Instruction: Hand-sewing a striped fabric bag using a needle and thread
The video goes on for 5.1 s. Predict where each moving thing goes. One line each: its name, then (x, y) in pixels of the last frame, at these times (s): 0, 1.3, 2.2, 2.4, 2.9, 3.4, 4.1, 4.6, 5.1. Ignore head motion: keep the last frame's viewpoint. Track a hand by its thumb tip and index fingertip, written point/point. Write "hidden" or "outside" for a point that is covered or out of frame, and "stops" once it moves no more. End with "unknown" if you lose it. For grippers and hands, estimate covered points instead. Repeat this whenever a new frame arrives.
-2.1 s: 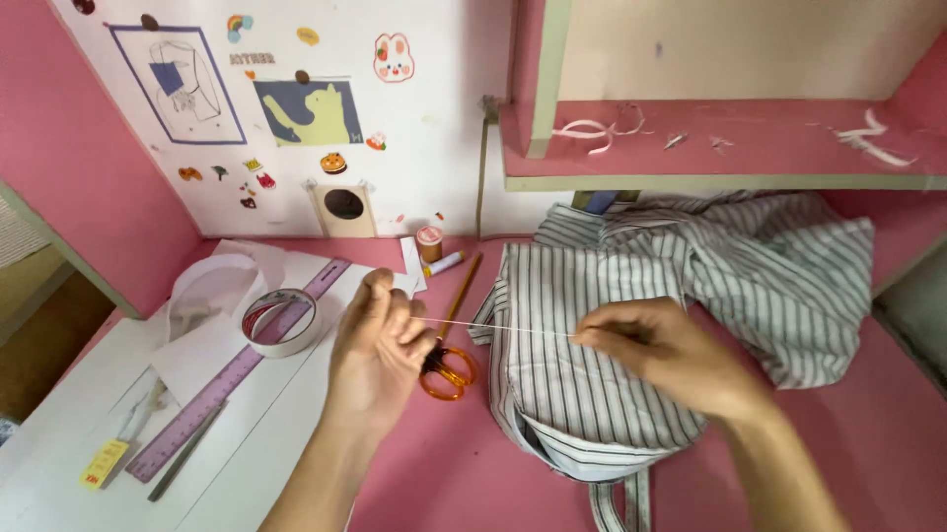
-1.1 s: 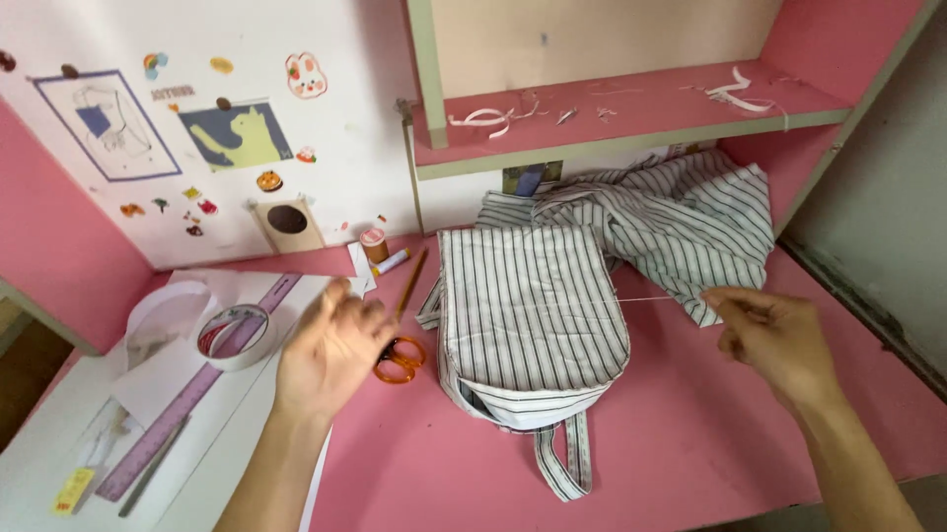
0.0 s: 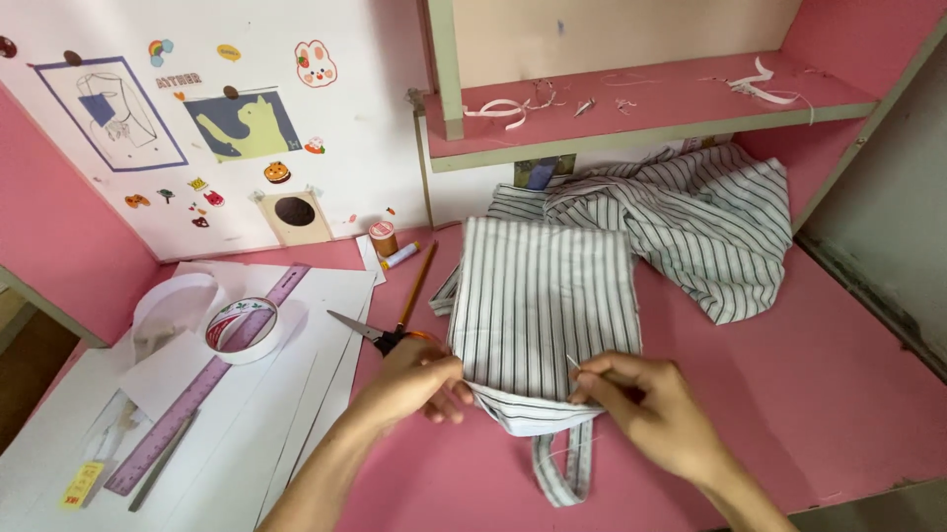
striped fabric bag: (545, 322) (574, 312) (574, 319) (570, 320) (559, 340) (548, 361) (560, 355) (583, 368) (568, 380)
needle with white thread: (574, 365) (516, 375) (541, 316) (544, 314) (505, 249) (487, 281) (507, 267) (483, 204) (511, 193)
left hand: (455, 373)/(459, 389) (460, 381)/(476, 311) (468, 386)/(456, 352) (459, 401)/(450, 356) (454, 346)/(445, 281) (426, 305)/(434, 247) (442, 331)/(455, 239) (473, 353)/(458, 270) (452, 314)/(447, 260)
right hand: (581, 383)/(571, 389) (529, 385)/(516, 382) (569, 307)/(555, 313) (574, 304)/(565, 310) (527, 250)/(518, 243) (520, 271)/(506, 275) (535, 270)/(522, 260) (519, 214)/(504, 214) (527, 213)/(531, 208)

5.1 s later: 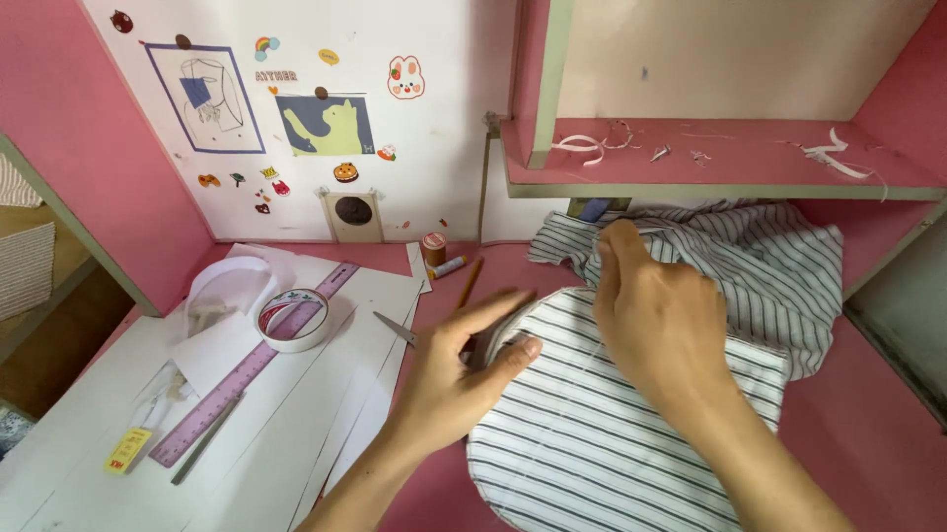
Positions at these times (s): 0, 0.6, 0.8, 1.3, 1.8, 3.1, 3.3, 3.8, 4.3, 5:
striped fabric bag: (621, 421) (614, 403) (616, 400) (615, 399) (615, 398) (608, 405) (607, 405) (619, 405) (603, 397) (593, 411)
needle with white thread: (596, 233) (594, 271) (548, 312) (534, 329) (533, 327) (529, 330) (527, 331) (530, 332) (530, 324) (537, 331)
left hand: (539, 347)/(530, 290) (523, 334)/(531, 314) (524, 332)/(524, 314) (528, 336)/(524, 319) (526, 337)/(526, 319) (519, 335)/(523, 323) (518, 335)/(522, 325) (522, 337)/(525, 335) (514, 325)/(516, 316) (526, 336)/(527, 329)
right hand: (610, 255)/(614, 251) (619, 277)/(605, 266) (573, 330)/(555, 312) (563, 338)/(538, 336) (561, 339)/(534, 337) (552, 339)/(528, 347) (549, 337)/(528, 349) (554, 334)/(538, 355) (544, 333)/(525, 348) (545, 339)/(532, 357)

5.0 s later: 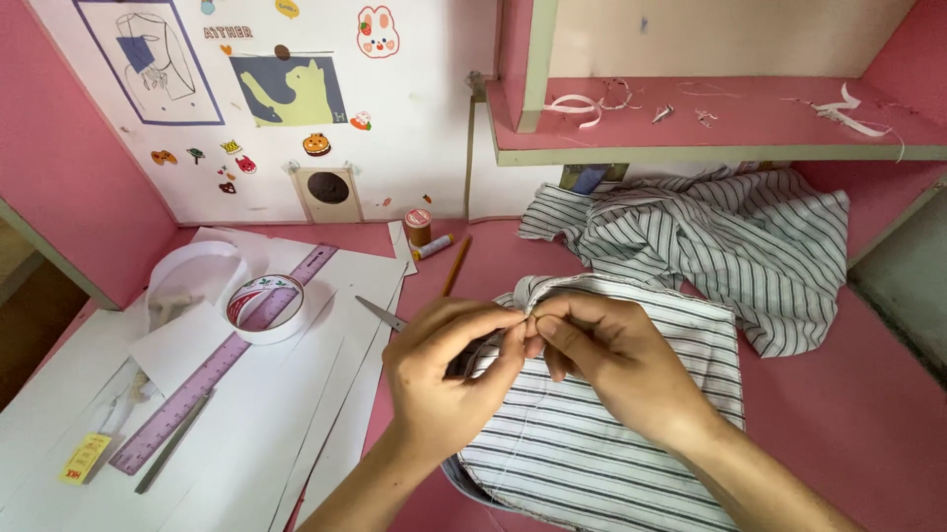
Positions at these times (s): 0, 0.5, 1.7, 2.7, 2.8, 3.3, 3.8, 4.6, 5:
striped fabric bag: (595, 406) (596, 406) (597, 430) (568, 497) (569, 498) (574, 498) (574, 498) (569, 488) (581, 488)
needle with white thread: (530, 316) (548, 332) (762, 171) (938, 240) (932, 244) (751, 291) (569, 286) (674, 256) (596, 325)
left hand: (517, 323)/(518, 315) (530, 339)/(542, 334) (511, 328)/(522, 317) (515, 374)/(520, 359) (513, 375)/(518, 359) (528, 377)/(533, 363) (531, 381)/(538, 366) (531, 370)/(542, 349) (553, 378)/(553, 361)
right hand: (539, 325)/(525, 346) (556, 333)/(544, 353) (783, 167)/(790, 177) outside (945, 234)/(946, 245) (743, 304)/(742, 244) (556, 355)/(548, 355) (672, 266)/(673, 244) (608, 331)/(585, 317)

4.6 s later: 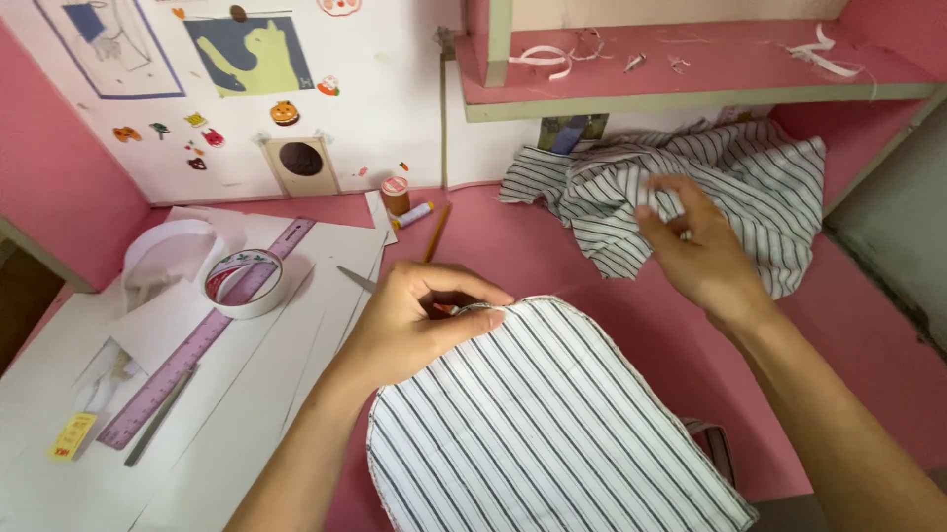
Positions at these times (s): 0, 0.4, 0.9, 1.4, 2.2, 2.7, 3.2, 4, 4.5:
striped fabric bag: (540, 429) (552, 427) (554, 430) (561, 431) (575, 442) (579, 439) (587, 435) (591, 439) (602, 429)
needle with white thread: (645, 204) (562, 270) (555, 310) (571, 331) (564, 332) (552, 326) (554, 325) (550, 325) (550, 318)
left hand: (501, 319)/(511, 298) (523, 325)/(523, 310) (521, 321)/(527, 318) (528, 322)/(534, 322) (542, 328)/(543, 318) (534, 327)/(547, 321) stops
right hand: (642, 214)/(644, 192) (573, 275)/(551, 263) (575, 333)/(566, 312) (578, 354)/(570, 336) (579, 352)/(560, 336) (573, 339)/(559, 345) (578, 343)/(549, 339) (581, 340)/(545, 342) (570, 323)/(543, 339)

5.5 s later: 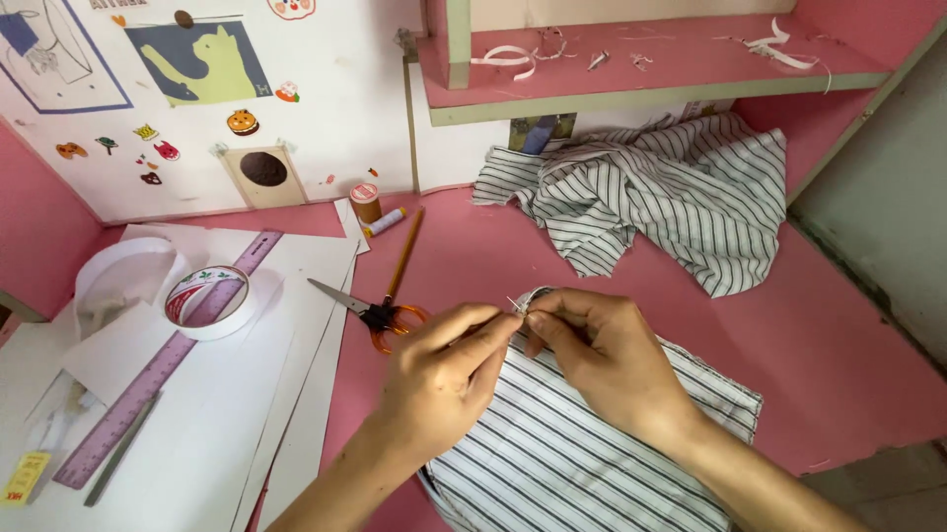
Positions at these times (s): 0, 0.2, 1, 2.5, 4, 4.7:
striped fabric bag: (580, 429) (565, 423) (567, 418) (546, 447) (544, 451) (536, 454)
needle with white thread: (516, 306) (523, 317) (614, 299) (641, 111) (544, 247) (864, 13)
left hand: (504, 329)/(516, 316) (495, 320)/(505, 308) (482, 309)/(500, 309) (515, 348)/(524, 350) (512, 344)/(525, 350) (474, 321)/(490, 323)
right hand: (531, 317)/(523, 344) (542, 333)/(530, 342) (641, 299)/(626, 303) (658, 102)/(645, 122) (534, 238)/(525, 256) outside

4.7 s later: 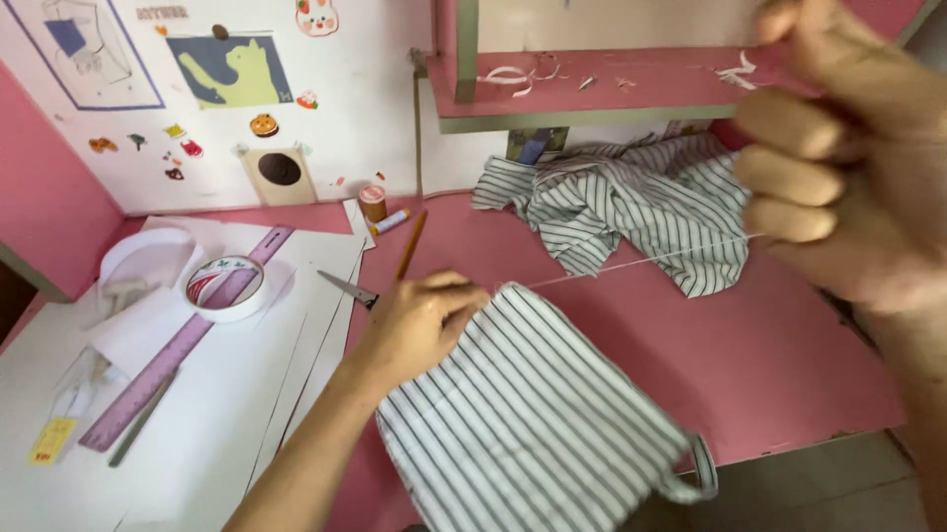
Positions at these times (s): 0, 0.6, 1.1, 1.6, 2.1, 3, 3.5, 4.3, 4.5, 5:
striped fabric bag: (525, 417) (500, 384) (508, 381) (521, 383) (520, 393) (546, 392) (542, 402) (531, 399) (524, 400) (524, 412)
needle with white thread: (755, 59) (719, 142) (702, 180) (492, 255) (494, 269) (516, 271) (514, 280) (512, 278) (513, 273) (502, 294)
left hand: (474, 301)/(489, 304) (437, 269)/(447, 259) (445, 273)/(458, 260) (466, 271)/(477, 265) (469, 275)/(481, 273) (515, 296)/(517, 278) (496, 287)/(507, 289) (490, 294)/(502, 269) (486, 296)/(501, 278) (494, 300)/(496, 307)

